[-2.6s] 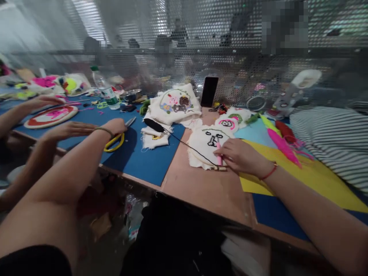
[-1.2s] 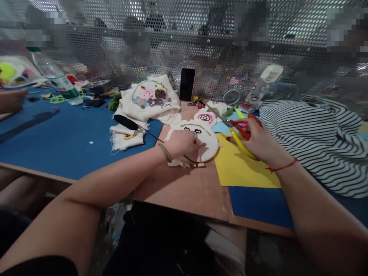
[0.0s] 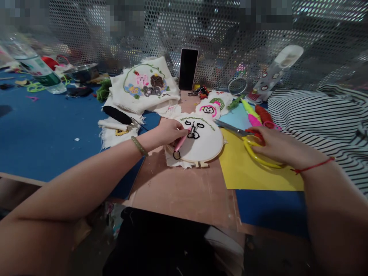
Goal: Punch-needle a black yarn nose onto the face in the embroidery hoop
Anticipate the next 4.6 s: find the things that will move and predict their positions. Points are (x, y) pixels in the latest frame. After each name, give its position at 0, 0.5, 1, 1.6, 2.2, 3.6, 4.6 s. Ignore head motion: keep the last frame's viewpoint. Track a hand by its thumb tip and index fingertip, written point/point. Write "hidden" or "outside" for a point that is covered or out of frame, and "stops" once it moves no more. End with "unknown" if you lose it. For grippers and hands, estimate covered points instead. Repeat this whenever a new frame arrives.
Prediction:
pink punch needle: (182, 143) (191, 143) (214, 128) (215, 125) (215, 127) (210, 129) (208, 130)
embroidery hoop with stitched face: (197, 140) (189, 139) (190, 137) (191, 138) (189, 137) (191, 138) (186, 135)
left hand: (192, 132)/(183, 144) (192, 131)/(195, 140) (168, 119)/(166, 122) (170, 124)/(169, 127) (173, 124)/(172, 127) (170, 127)/(169, 128) (180, 152)/(181, 161)
right hand: (247, 146)/(245, 133) (193, 144)/(186, 136) (208, 130)/(209, 125) (208, 129)/(209, 126) (207, 132)/(206, 128) (207, 134)/(203, 131) (206, 132)/(202, 130)

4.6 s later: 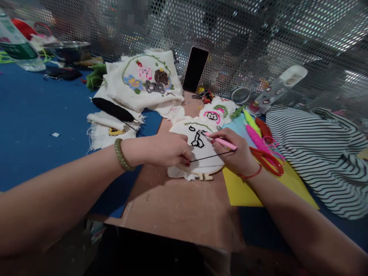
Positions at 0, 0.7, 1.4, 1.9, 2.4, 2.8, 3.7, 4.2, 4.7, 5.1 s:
scissors with red and yellow handles: (258, 154) (258, 154) (258, 154) (258, 154) (258, 154) (258, 154) (258, 154) (258, 154) (250, 153) (250, 155)
pink punch needle: (223, 143) (216, 147) (213, 150) (217, 148) (218, 147) (220, 142) (231, 139) (204, 155) (195, 152) (190, 144)
left hand: (183, 160)/(182, 170) (182, 183)/(195, 215) unknown
right hand: (212, 141)/(208, 139) (208, 147)/(201, 144) (205, 148)/(199, 146) (208, 147)/(203, 143) (209, 146)/(204, 143) (210, 141)/(206, 140) (216, 140)/(213, 137) (200, 151)/(191, 148) (249, 162)/(247, 151) (250, 166)/(249, 148)

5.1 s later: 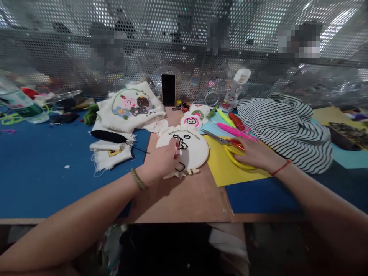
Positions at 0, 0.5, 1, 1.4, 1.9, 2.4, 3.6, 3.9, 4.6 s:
scissors with red and yellow handles: (228, 144) (216, 140) (214, 143) (211, 144) (212, 146) (212, 146) (226, 145) stops
pink punch needle: (177, 148) (177, 151) (178, 148) hidden hidden hidden (228, 118) (224, 122) (221, 122)
left hand: (178, 155)/(177, 147) (176, 154)/(176, 149) (175, 154)/(174, 149) (175, 154)/(175, 149) (176, 153)/(175, 149) (176, 154)/(175, 149) (153, 143)/(159, 148) (105, 144)/(116, 139) (88, 107)/(83, 95)
right hand: (234, 154)/(229, 139) (221, 146)/(215, 136) (219, 150)/(214, 139) (216, 150)/(211, 140) (216, 151)/(212, 143) (216, 151)/(212, 145) (229, 109)/(224, 118) (224, 116)/(223, 122) (221, 115)/(218, 118)

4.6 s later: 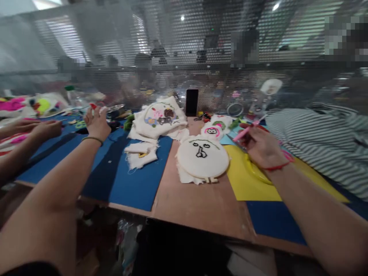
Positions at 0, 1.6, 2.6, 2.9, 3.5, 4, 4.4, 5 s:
pink punch needle: (244, 132) (202, 144) (204, 147) (198, 145) (195, 146) (192, 142) (176, 129) (181, 132)
bright pink yarn skein: (259, 143) (259, 143) (259, 143) (259, 143) (259, 143) (259, 143) (254, 139) (278, 129)
thin wire needle threader: hidden hidden hidden hidden hidden hidden (180, 175) (186, 183)
left hand: (131, 116)/(128, 107) (209, 146)/(207, 146) (208, 148)/(210, 145) (205, 145)/(205, 140) (208, 145)/(204, 149) (199, 144)/(202, 145) (182, 130)/(185, 131) (188, 134)/(190, 135)
right hand: (244, 125)/(241, 128) (295, 149)/(302, 156) (287, 133)/(289, 117) (222, 176)/(214, 164) (219, 187)/(208, 183) (250, 139)/(252, 149) (258, 141)/(255, 139) (274, 129)/(273, 122)

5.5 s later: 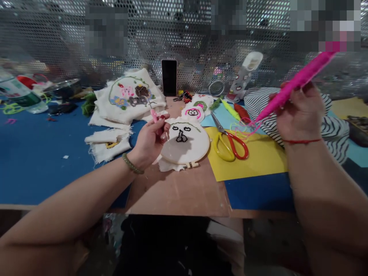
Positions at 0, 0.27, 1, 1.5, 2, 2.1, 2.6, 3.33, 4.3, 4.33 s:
pink punch needle: (155, 117) (162, 120) (192, 152) (187, 146) (194, 154) (195, 154) (185, 139) (187, 141) (195, 160) (196, 162)
bright pink yarn skein: (296, 83) (271, 100) (208, 142) (200, 144) (205, 155) (206, 154) (242, 96) (203, 124) (292, 106) (288, 108)
thin wire needle threader: (169, 146) (176, 152) (184, 211) (182, 213) (178, 217) (179, 217) (194, 211) (198, 216) (186, 224) (185, 225)
left hand: (165, 119)/(167, 118) (172, 122)/(175, 123) (212, 163)/(206, 160) (206, 155)/(196, 160) (210, 167)/(205, 167) (211, 167)/(205, 166) (199, 148)/(200, 147) (200, 151)/(202, 146) (211, 174)/(206, 188) (212, 178)/(207, 192)

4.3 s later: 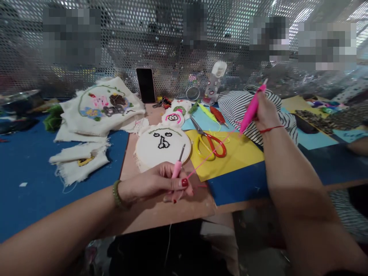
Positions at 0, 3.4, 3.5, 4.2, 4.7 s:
pink punch needle: (177, 169) hidden (156, 138) (169, 148) (165, 147)
bright pink yarn skein: (252, 110) (204, 120) stops
thin wire needle threader: (170, 238) hidden (172, 200) (175, 215) (175, 212)
right hand: (257, 86)/(254, 104) outside (137, 92)/(138, 101) (181, 151)/(180, 150) (204, 115)/(207, 119)

